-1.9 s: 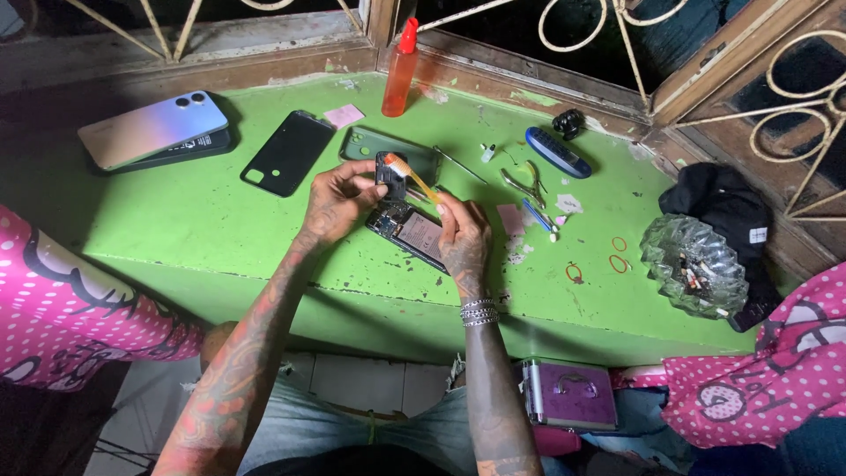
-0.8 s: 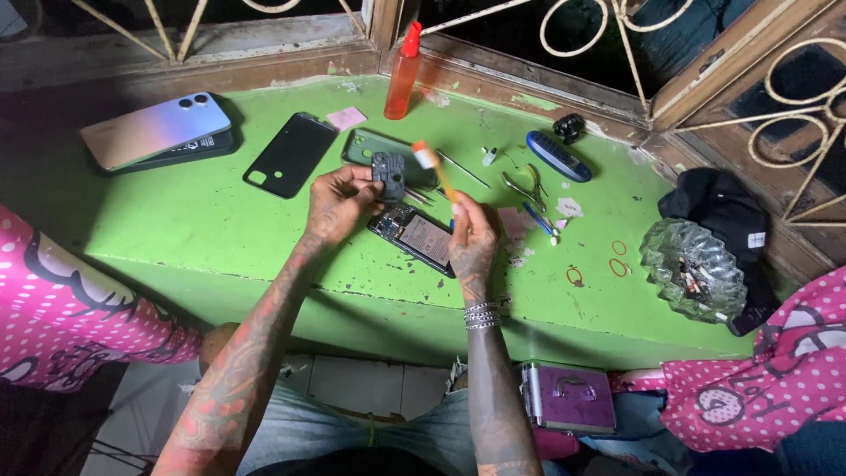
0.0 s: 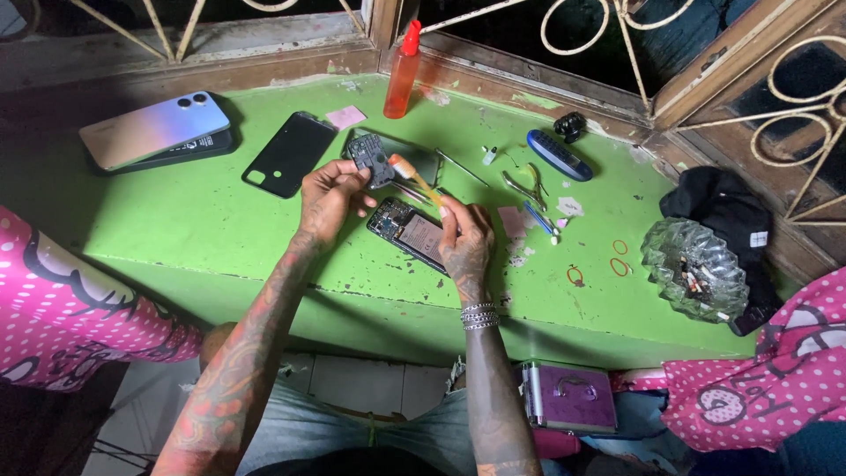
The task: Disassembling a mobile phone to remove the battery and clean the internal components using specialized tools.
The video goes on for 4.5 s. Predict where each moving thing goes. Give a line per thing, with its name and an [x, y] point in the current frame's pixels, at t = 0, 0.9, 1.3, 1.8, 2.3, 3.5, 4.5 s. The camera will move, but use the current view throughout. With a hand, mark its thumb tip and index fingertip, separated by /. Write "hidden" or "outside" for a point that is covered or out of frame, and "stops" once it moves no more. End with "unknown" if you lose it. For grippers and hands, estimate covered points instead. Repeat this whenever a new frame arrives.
orange toothbrush: [430, 192] [498, 182] [500, 170] [503, 171] [496, 178] [492, 200] [491, 199]
small black motherboard cover: [371, 160] [361, 139] [345, 132] [299, 132] [298, 133] [305, 149] [305, 149]
left hand: [367, 173]/[368, 170] [352, 151]/[345, 135] [331, 130]/[327, 124] [287, 137]/[287, 131] [291, 148]/[288, 143] [394, 249]/[396, 195] [393, 250]/[396, 199]
right hand: [446, 208]/[440, 199] [480, 205]/[485, 199] [479, 206]/[484, 200] [481, 206]/[484, 201] [480, 210]/[485, 205] [492, 225]/[493, 223] [471, 227]/[480, 222]

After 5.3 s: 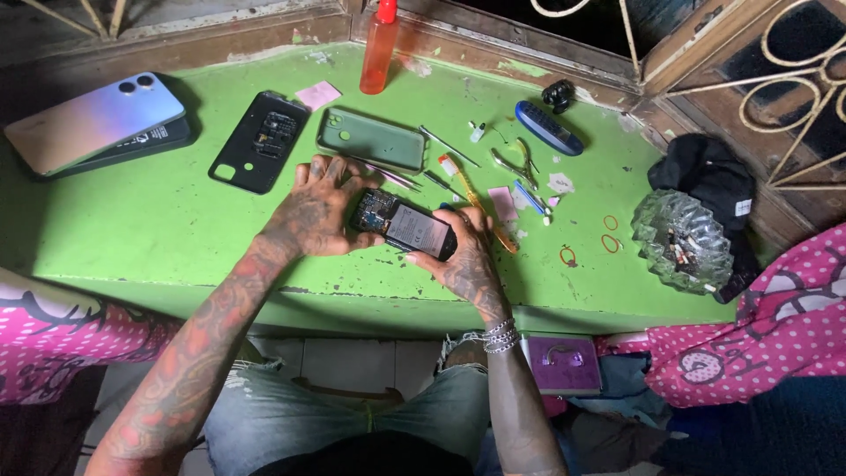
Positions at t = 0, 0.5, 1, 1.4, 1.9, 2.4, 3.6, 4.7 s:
pink tweezers: [390, 175] [390, 175] [390, 175] [380, 168] [401, 142] [402, 157] [399, 152] [408, 146]
right hand: [410, 258]/[436, 213] [411, 258]/[434, 212] [449, 191]/[449, 184] [395, 188]/[397, 181] [400, 170]/[401, 155] [391, 181]/[397, 165] [396, 179]/[397, 162] [400, 176]/[408, 155]

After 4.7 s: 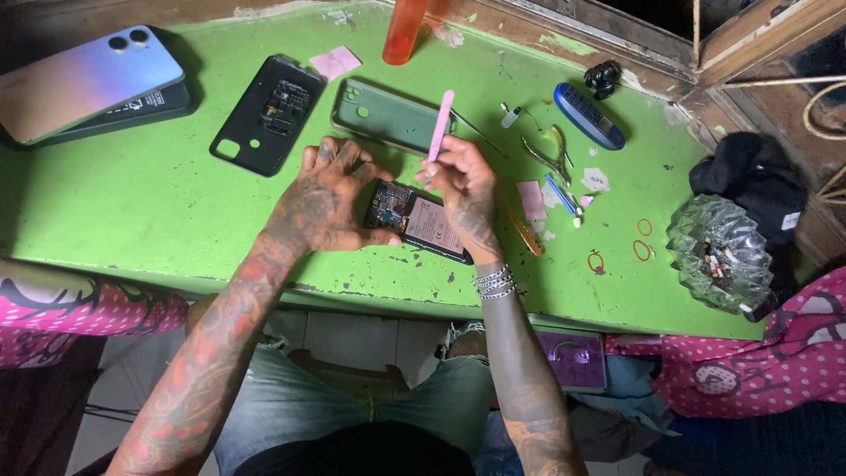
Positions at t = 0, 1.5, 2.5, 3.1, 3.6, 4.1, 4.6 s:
opened phone with exposed battery: [419, 221] [427, 222] [421, 222] [427, 187] [420, 193] [418, 200] [414, 201]
left hand: [399, 245]/[384, 182] [393, 245]/[386, 184] [394, 242]/[396, 172] [391, 175]/[386, 133] [430, 205]/[426, 191] [428, 214]/[423, 196] [427, 217]/[423, 199]
right hand: [426, 164]/[436, 141] [463, 200]/[462, 186] [417, 257]/[440, 201] [435, 191]/[447, 174] [443, 178]/[443, 175] [462, 167]/[457, 173] [445, 170]/[447, 173]

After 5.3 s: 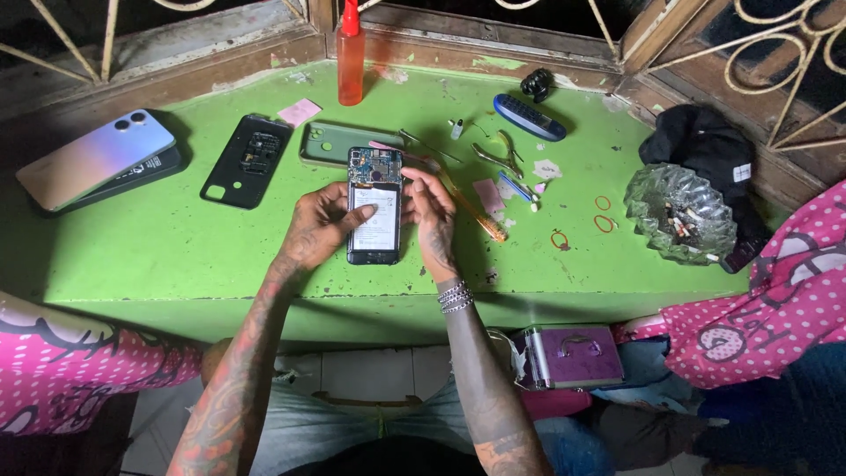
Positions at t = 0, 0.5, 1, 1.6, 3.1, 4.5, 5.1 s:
opened phone with exposed battery: [374, 205] [376, 209] [376, 208] [376, 208] [367, 199] [344, 188] [345, 191]
left hand: [381, 213]/[376, 199] [383, 216]/[379, 202] [383, 215]/[378, 203] [382, 215]/[377, 202] [373, 205]/[369, 192] [344, 188]/[340, 178] [346, 189]/[342, 178]
right hand: [417, 182]/[409, 168] [408, 189]/[413, 180] [412, 190]/[415, 179] [419, 189]/[427, 175] [413, 192]/[424, 175] [424, 195]/[430, 177] [425, 216]/[438, 200]

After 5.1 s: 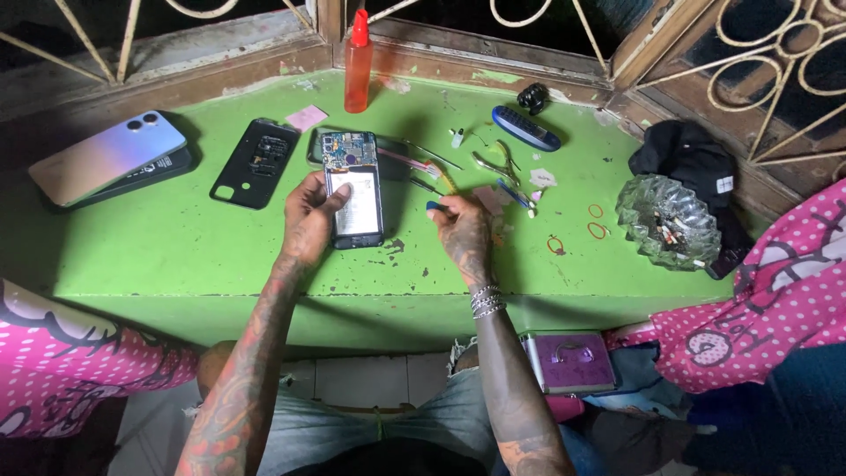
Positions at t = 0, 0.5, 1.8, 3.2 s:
blue pry pick: [432, 205] [431, 207] [381, 160] [382, 167]
right hand: [425, 217]/[438, 202] [424, 214]/[437, 208] [382, 163]/[383, 155] [382, 167]/[384, 156]

